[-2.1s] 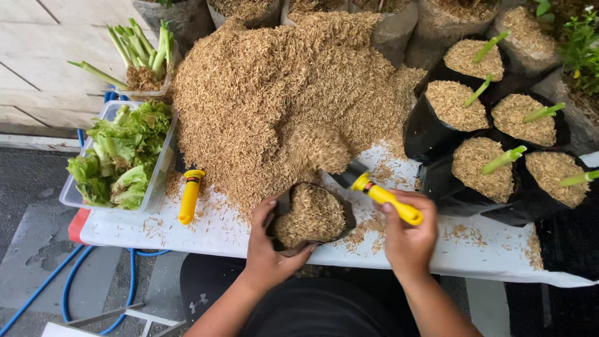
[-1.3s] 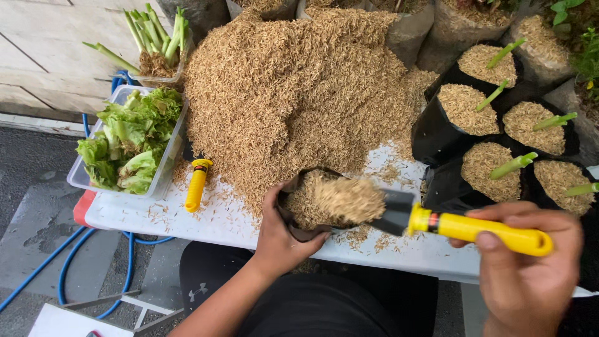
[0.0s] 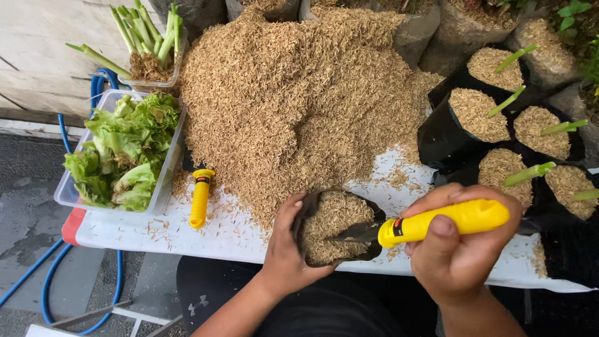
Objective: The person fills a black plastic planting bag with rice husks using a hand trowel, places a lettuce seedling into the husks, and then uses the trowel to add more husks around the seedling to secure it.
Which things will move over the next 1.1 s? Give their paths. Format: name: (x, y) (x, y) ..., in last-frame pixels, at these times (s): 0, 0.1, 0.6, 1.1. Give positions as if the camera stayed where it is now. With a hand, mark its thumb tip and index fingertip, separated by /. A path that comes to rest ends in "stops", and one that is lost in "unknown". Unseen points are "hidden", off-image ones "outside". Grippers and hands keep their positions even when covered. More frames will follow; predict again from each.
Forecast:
yellow-handled hand trowel: (395, 230) (402, 227) (431, 222) (414, 235)
right hand: (441, 219)/(465, 199) (458, 212)/(481, 195) (508, 213)/(521, 195) (464, 227)/(476, 218)

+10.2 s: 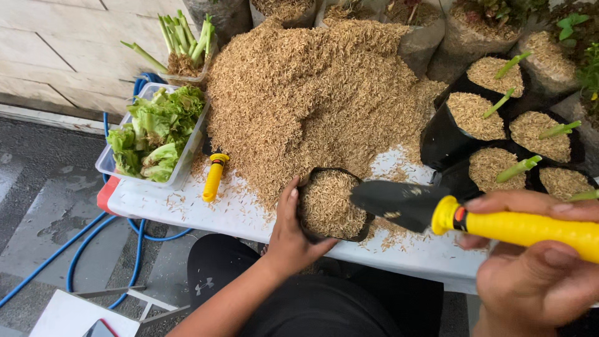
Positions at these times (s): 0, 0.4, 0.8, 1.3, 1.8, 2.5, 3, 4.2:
yellow-handled hand trowel: (454, 217) (427, 203) (380, 184) (376, 185) (407, 180) (372, 187) (361, 183) (409, 176)
left hand: (339, 237)/(294, 193) (331, 231)/(303, 179) (337, 239)/(301, 174) (331, 234)/(300, 174) (334, 236)/(304, 174) (331, 240)/(309, 179) stops
right hand: (568, 247)/(558, 217) (509, 193)/(524, 181) (386, 165)/(426, 149) (388, 154)/(425, 147) (439, 139)/(488, 129) (388, 154)/(419, 145) (378, 152)/(407, 150) (455, 177)/(484, 142)

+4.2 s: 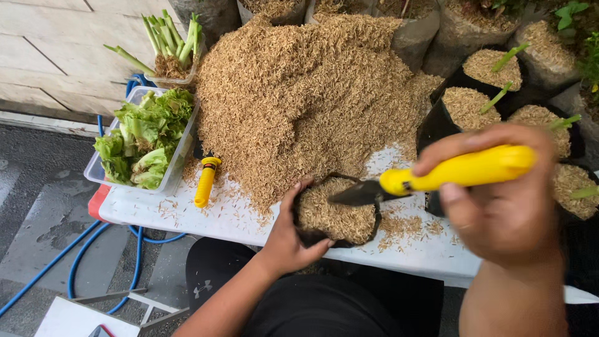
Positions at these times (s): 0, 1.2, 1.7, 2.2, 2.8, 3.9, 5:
yellow-handled hand trowel: (401, 182) (355, 194) (415, 177) (365, 200) (389, 187) (407, 198) (372, 167)
left hand: (330, 240)/(302, 185) (342, 234)/(309, 181) (343, 246)/(305, 181) (342, 240)/(303, 179) (341, 252)/(307, 184) (337, 246)/(300, 184) (338, 248)/(301, 189)
right hand: (448, 183)/(477, 146) (366, 189)/(372, 181) (494, 169)/(500, 154) (386, 198)/(402, 193) (442, 189)/(451, 172) (451, 211)/(479, 183) (390, 176)/(394, 171)

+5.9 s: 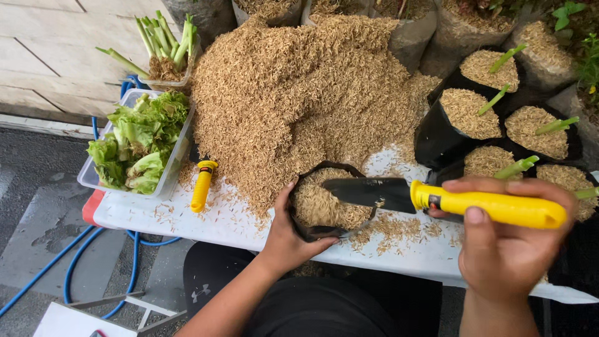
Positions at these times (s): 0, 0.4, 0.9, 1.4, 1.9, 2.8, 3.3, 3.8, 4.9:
yellow-handled hand trowel: (426, 197) (412, 207) (471, 236) (427, 250) (373, 187) (428, 211) (440, 233) (418, 241) (377, 170)
black plastic planting bag: (331, 201) (330, 203) (285, 189) (288, 210) (315, 215) (332, 203) (331, 208) (333, 209) (324, 210)
left hand: (333, 241)/(291, 185) (333, 243)/(294, 187) (301, 226)/(241, 187) (300, 246)/(244, 207) (318, 254)/(271, 208) (336, 243)/(292, 188) (335, 245)/(296, 193) (334, 246)/(296, 192) (329, 242)/(285, 196)
right hand: (475, 205)/(517, 193) (457, 209)/(504, 198) (521, 248)/(539, 255) (459, 261)/(461, 260) (390, 202)/(393, 193) (463, 233)/(475, 222) (479, 260)/(495, 250) (453, 273)/(464, 261) (396, 180)/(403, 176)

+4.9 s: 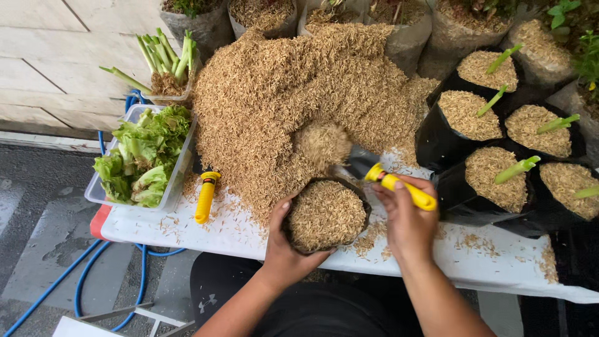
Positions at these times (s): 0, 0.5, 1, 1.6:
yellow-handled hand trowel: (377, 174) (441, 202) (428, 236) (424, 233)
right hand: (397, 184)/(404, 180) (483, 213)/(490, 206) (468, 267)/(486, 256) (462, 263)/(481, 253)

